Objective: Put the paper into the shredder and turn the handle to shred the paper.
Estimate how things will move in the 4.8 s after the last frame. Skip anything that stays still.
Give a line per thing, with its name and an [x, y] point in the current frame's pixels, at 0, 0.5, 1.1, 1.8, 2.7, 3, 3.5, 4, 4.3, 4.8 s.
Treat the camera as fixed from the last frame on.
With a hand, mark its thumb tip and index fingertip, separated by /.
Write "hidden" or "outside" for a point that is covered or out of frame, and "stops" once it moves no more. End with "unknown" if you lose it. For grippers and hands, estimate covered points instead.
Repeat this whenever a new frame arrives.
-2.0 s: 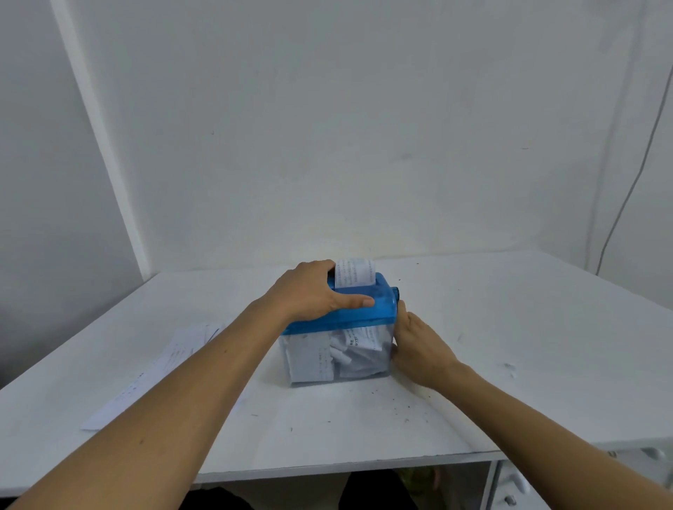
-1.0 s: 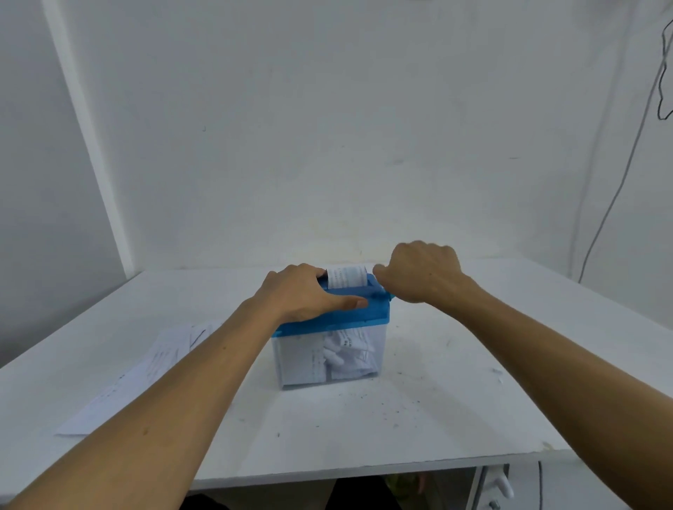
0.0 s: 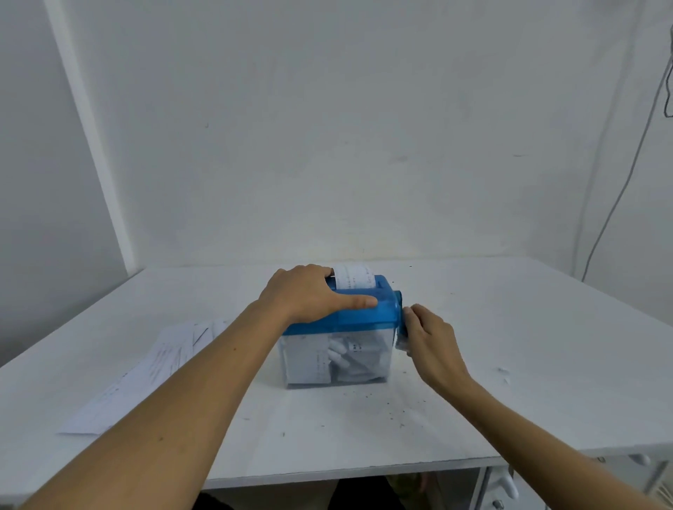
shredder crank handle: [402, 329] [403, 283] [401, 303] [409, 297] [401, 332] [413, 323] [396, 285] [410, 333] [410, 279] [400, 294]
printed paper strip: [354, 278] [355, 251] [355, 259] [355, 267] [356, 279] [355, 283] hidden hidden hidden hidden
right hand: [408, 308]/[400, 329] [384, 226]/[408, 248] [387, 307]/[388, 315] [400, 267]/[428, 302] [402, 298]/[397, 331] [406, 333]/[412, 311] [383, 257]/[390, 266] [402, 314]/[416, 347] [401, 279]/[404, 292] [388, 285]/[396, 296]

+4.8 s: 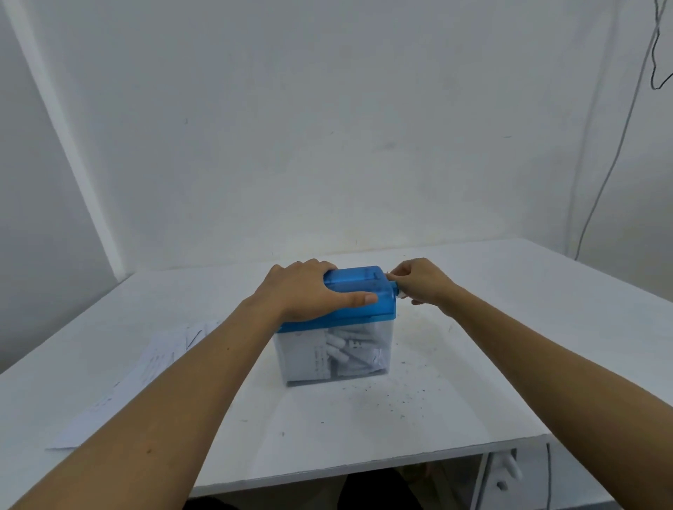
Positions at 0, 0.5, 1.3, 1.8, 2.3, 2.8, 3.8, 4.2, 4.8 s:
paper strip with faint writing: hidden hidden [154, 363] [141, 370] [177, 291] [297, 217] [347, 255] [348, 262] [349, 262]
left hand: [372, 293]/[339, 283] [286, 247]/[285, 232] [151, 401]/[113, 385] [148, 378]/[113, 380] [159, 259]/[181, 261] [288, 195]/[290, 207] [339, 259]/[337, 243] [339, 268]/[339, 256] [339, 272]/[338, 260]
right hand: [382, 275]/[391, 286] [312, 221]/[302, 218] [139, 379]/[185, 359] [142, 362]/[166, 365] [181, 259]/[169, 264] [301, 195]/[299, 190] [358, 265]/[360, 255] [412, 276]/[395, 252] [372, 337]/[375, 294]

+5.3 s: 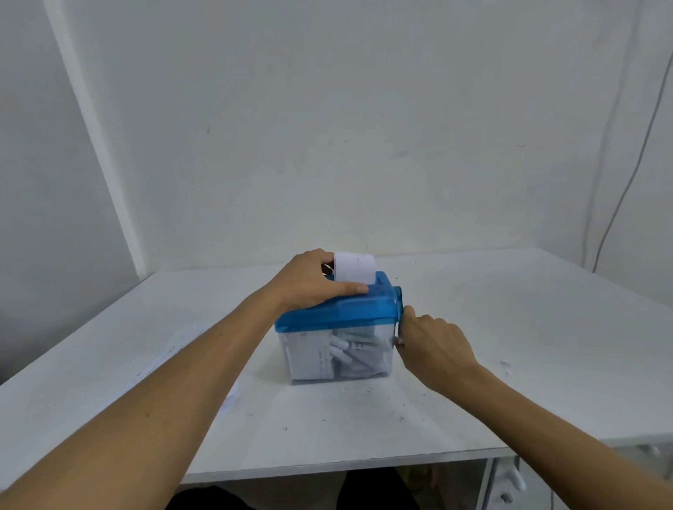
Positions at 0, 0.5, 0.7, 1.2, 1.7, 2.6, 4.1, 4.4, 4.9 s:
shredder crank handle: [400, 328] [398, 294] [403, 279] [406, 295] [412, 315] [405, 325] [408, 330] [416, 294] [401, 284]
left hand: [366, 285]/[350, 266] [371, 288]/[347, 287] [373, 286]/[350, 286] [377, 293]/[350, 291] [380, 294]/[355, 280] [382, 301]/[354, 276] [384, 299]/[352, 286] [385, 301]/[356, 283] [381, 300]/[351, 275]
right hand: [393, 332]/[402, 325] [403, 310]/[421, 295] [377, 274]/[417, 274] [389, 280]/[395, 304] [400, 300]/[421, 329] [401, 308]/[401, 328] [409, 318]/[411, 345] [399, 308]/[420, 319] [382, 257]/[400, 275]

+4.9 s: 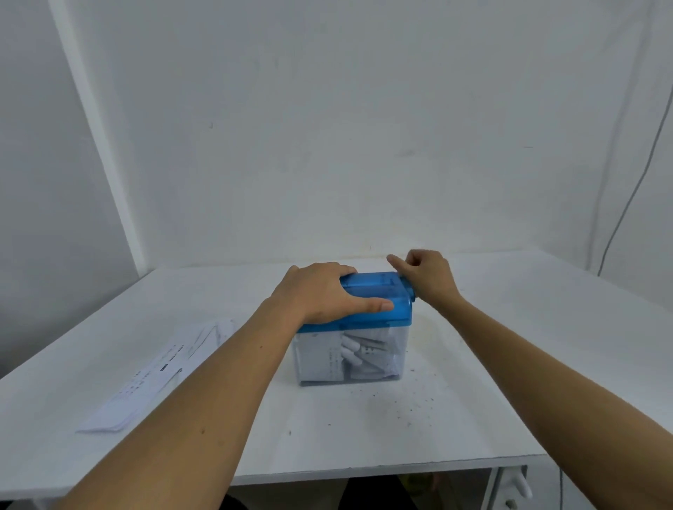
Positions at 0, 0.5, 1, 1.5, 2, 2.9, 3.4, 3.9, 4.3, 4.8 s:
shredder crank handle: [408, 285] [421, 326] [403, 275] stops
blank white paper strip: hidden hidden hidden hidden hidden hidden hidden [161, 396] [190, 285] [258, 239]
paper strip with bold black marks: [154, 376] [154, 376] [154, 376] [154, 376] [153, 374] [182, 358] [218, 335] [212, 355] [200, 373] [200, 373]
left hand: [390, 302]/[356, 275] [390, 302]/[355, 280] [390, 299]/[358, 282] [254, 244]/[253, 247] [172, 389]/[143, 378] [188, 367]/[178, 370] [215, 370]/[172, 356] [191, 368]/[158, 368] [203, 303]/[193, 323] [233, 226]/[248, 249]
right hand: [388, 257]/[407, 276] [419, 316]/[416, 331] [386, 252]/[400, 262] [291, 232]/[284, 231] [177, 369]/[196, 364] [195, 353]/[198, 354] [231, 329]/[234, 326] [234, 344]/[241, 313] [222, 288]/[209, 312] [263, 233]/[255, 226]

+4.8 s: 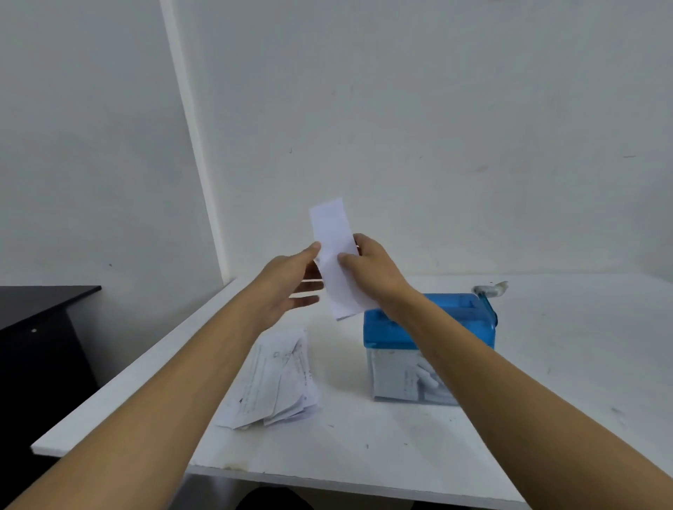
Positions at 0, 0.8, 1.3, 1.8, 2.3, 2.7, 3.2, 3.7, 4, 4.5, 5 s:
shredder crank handle: [485, 291] [485, 291] hidden hidden hidden [484, 314] [486, 339] [499, 347] [499, 305] [486, 314] [495, 366]
blank white paper strip: [340, 259] [437, 246] [449, 285] [446, 286] [444, 289] [443, 290] [439, 293] [445, 299] [446, 298] [439, 295] [437, 289]
left hand: [319, 247]/[330, 268] [439, 234]/[439, 238] [443, 285]/[440, 285] [441, 291]/[439, 290] [438, 293]/[435, 289] [437, 295]/[433, 289] [464, 319]/[438, 297] [483, 322]/[437, 315] [479, 323]/[440, 310] [471, 320]/[432, 312] [474, 321]/[432, 307]
right hand: [344, 254]/[337, 246] [449, 254]/[449, 266] [460, 290]/[458, 292] [456, 293]/[459, 293] [461, 290]/[458, 286] [483, 342]/[472, 292] [471, 359]/[474, 347] [496, 381]/[515, 373] [486, 310]/[512, 319] [466, 286]/[489, 299] [493, 350]/[500, 378]

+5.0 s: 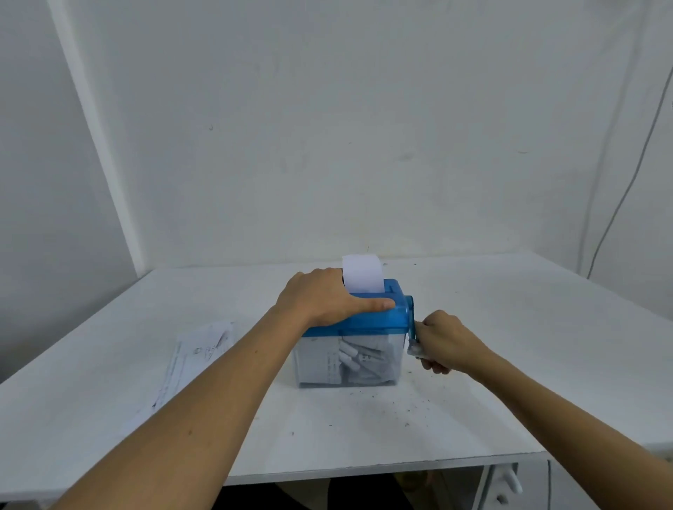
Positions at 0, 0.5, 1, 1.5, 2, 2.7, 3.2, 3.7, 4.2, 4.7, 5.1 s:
shredder crank handle: [413, 342] [418, 273] [409, 301] [417, 336] [410, 267] [409, 298] [409, 336] [416, 300] [405, 269] [409, 309] [423, 299]
blank white paper strip: [363, 273] [360, 254] [360, 261] [360, 266] [360, 274] [358, 279] [358, 281] [358, 287] [358, 287] hidden hidden
left hand: [393, 302]/[358, 291] [395, 302]/[363, 289] [393, 300]/[357, 297] [395, 301]/[353, 294] [393, 302]/[351, 292] [387, 312]/[357, 291] [387, 313]/[347, 295] [389, 311]/[352, 291] [386, 311]/[349, 280] [385, 306]/[352, 282] [385, 307]/[352, 287]
right hand: [412, 327]/[417, 352] [399, 271]/[420, 279] [398, 290]/[404, 303] [415, 318]/[426, 355] [391, 256]/[408, 247] [385, 274]/[395, 288] [411, 325]/[407, 345] [404, 293]/[429, 307] [393, 242]/[404, 256] [405, 315]/[402, 329] [418, 290]/[430, 314]

